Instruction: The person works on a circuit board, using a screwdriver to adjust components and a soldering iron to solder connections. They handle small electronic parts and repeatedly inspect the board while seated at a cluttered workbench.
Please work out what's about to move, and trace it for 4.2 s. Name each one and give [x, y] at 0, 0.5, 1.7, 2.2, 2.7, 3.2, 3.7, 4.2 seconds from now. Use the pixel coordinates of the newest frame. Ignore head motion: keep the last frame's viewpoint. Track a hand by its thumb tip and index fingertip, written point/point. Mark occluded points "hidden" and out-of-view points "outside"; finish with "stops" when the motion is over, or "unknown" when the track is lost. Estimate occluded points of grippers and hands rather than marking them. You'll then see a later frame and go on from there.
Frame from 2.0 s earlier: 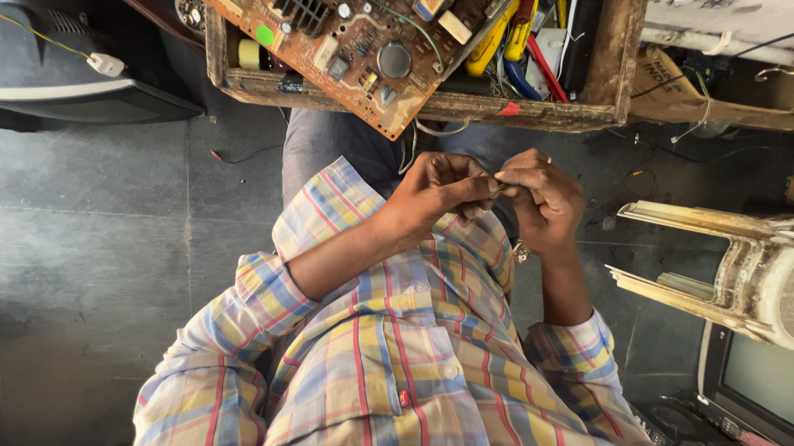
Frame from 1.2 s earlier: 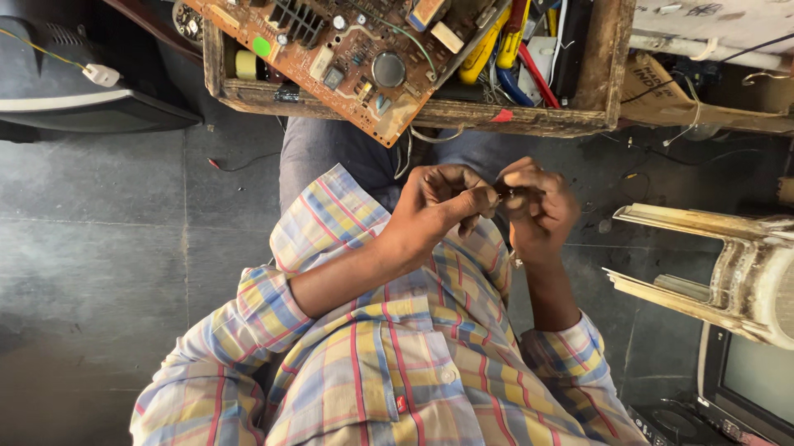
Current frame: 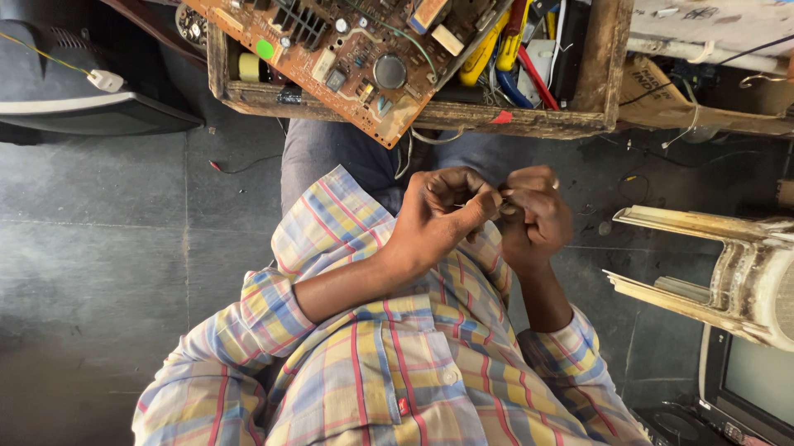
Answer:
round yellow flux tin: hidden hidden hidden outside [700, 17] [524, 139] [517, 147] [510, 152]
small blue electronic component: [499, 198] [481, 172] hidden hidden hidden [498, 127] [500, 135] [494, 132]
small metal blade piece: [506, 198] [508, 173] outside stops
left hand: [496, 198]/[490, 212] [481, 173]/[481, 177] [476, 180]/[477, 183] [485, 172]/[485, 177] [509, 177]/[505, 171] [493, 130]/[497, 113] [495, 132]/[495, 122] [490, 132]/[488, 122]

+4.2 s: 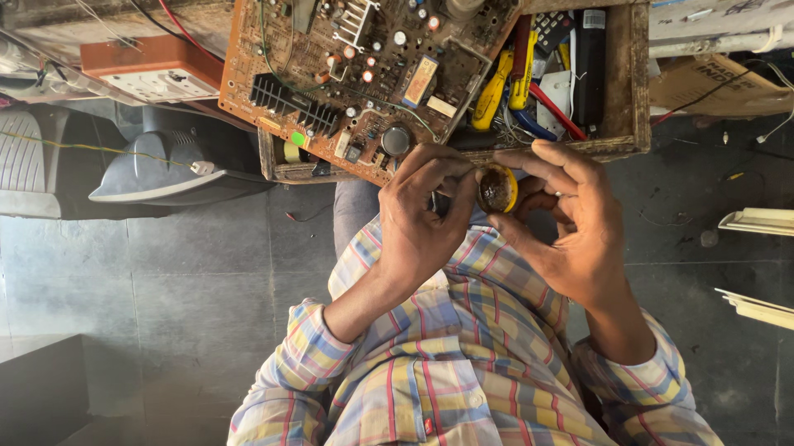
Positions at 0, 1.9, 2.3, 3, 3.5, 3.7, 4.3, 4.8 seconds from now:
silver tweezers: hidden hidden [709, 51] [575, 192] [567, 191] [569, 182] stops
small blue electronic component: [478, 173] hidden hidden [467, 191] [473, 193] [476, 186] [481, 196] [474, 195]
left hand: [475, 173]/[469, 165] [469, 234]/[456, 231] [467, 218]/[462, 206] [453, 200]/[459, 179] [462, 203]/[467, 181] [468, 210]/[465, 179] [460, 221]/[463, 205] [450, 226]/[454, 206]
right hand: [494, 218]/[542, 143] outside [746, 137]/[761, 127] [573, 197]/[569, 186] [561, 195]/[558, 186] [562, 184]/[562, 178] [563, 189]/[567, 183] [557, 188]/[569, 179]

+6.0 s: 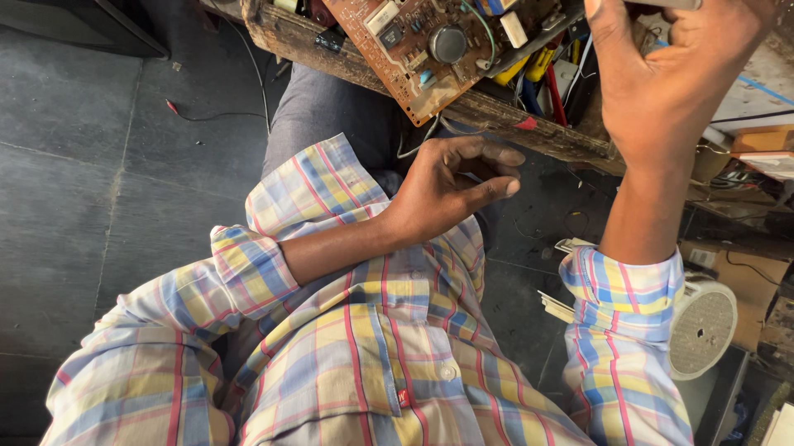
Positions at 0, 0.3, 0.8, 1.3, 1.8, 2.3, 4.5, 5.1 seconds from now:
large circuit board: [440, 43] [440, 43] [440, 43] [440, 43] [440, 43] [440, 43] outside outside
silver tweezers: [670, 4] [671, 5] hidden hidden hidden hidden [688, 91] [643, 145]
left hand: [513, 186]/[517, 162] [514, 187]/[520, 163] [513, 187]/[517, 162] [511, 189]/[515, 164] [508, 190]/[513, 166] [511, 189]/[517, 167] [536, 67]/[599, 17] [533, 92]/[628, 9]
right hand: [612, 32]/outside [612, 31]/outside [606, 38]/outside [605, 45]/outside [603, 45]/[665, 3] [609, 44]/[669, 1] [661, 71]/[661, 63] [629, 133]/[639, 132]

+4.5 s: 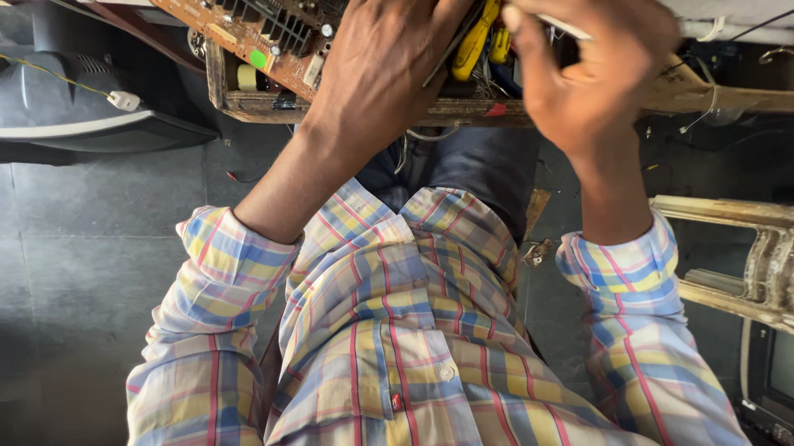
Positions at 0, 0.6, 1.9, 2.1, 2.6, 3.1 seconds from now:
large circuit board: [304, 31] [322, 9] outside outside [332, 22] outside
silver tweezers: [564, 25] [599, 76] hidden hidden hidden hidden
left hand: [439, 51]/outside [447, 75]/outside [464, 97]/outside [475, 120]/outside outside outside
right hand: [531, 16]/[520, 11] [579, 69]/[591, 64] [572, 61]/[572, 44] [568, 59]/[563, 39] [508, 76]/[505, 17] [588, 32]/outside

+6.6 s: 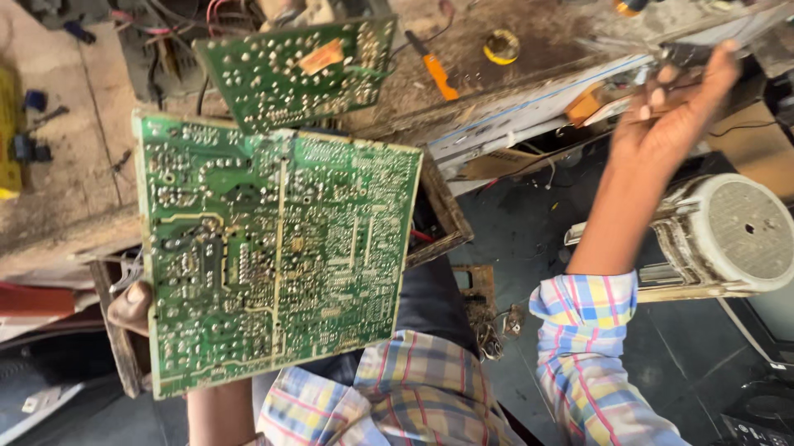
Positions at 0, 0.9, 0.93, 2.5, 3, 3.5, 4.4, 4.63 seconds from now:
black-handled soldering iron: [676, 53] [570, 33] [570, 32] [549, 55] [576, 84] [431, 142] [314, 192] [313, 186]
right hand: [723, 54]/[697, 51] [610, 23]/[604, 43] [610, 25]/[604, 45] [595, 42]/[594, 37] [628, 80]/[605, 90] [497, 150]/[486, 145] [360, 187]/[365, 182] [362, 177]/[363, 175]

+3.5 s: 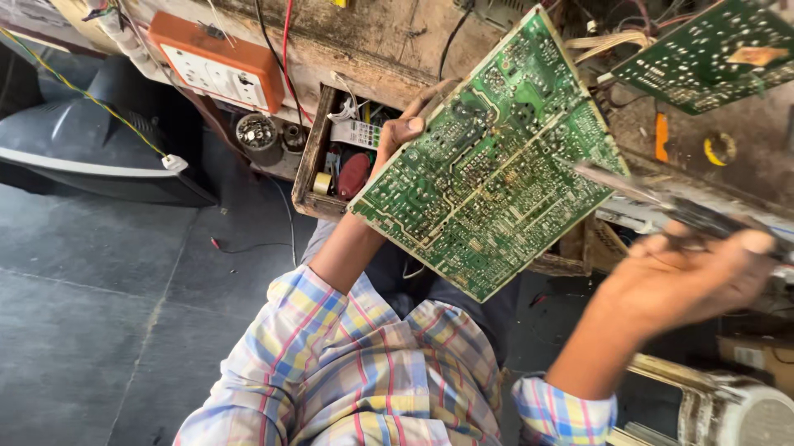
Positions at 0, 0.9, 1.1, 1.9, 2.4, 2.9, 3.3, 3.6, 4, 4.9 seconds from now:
large circuit board: hidden [486, 165] [487, 163] [481, 167] [483, 165] [488, 164] [493, 162] [499, 164] [507, 166] [454, 166]
black-handled soldering iron: [680, 208] [596, 171] [593, 166] [586, 167] [580, 184] [567, 199] [569, 195] [570, 198] [588, 226] outside
right hand: [754, 254]/[729, 244] [667, 192]/[642, 193] [669, 188]/[639, 188] [659, 190]/[630, 193] [645, 219]/[635, 206] [618, 240]/[637, 217] [619, 237]/[639, 213] [596, 242]/[631, 224] [608, 265]/[650, 250] outside

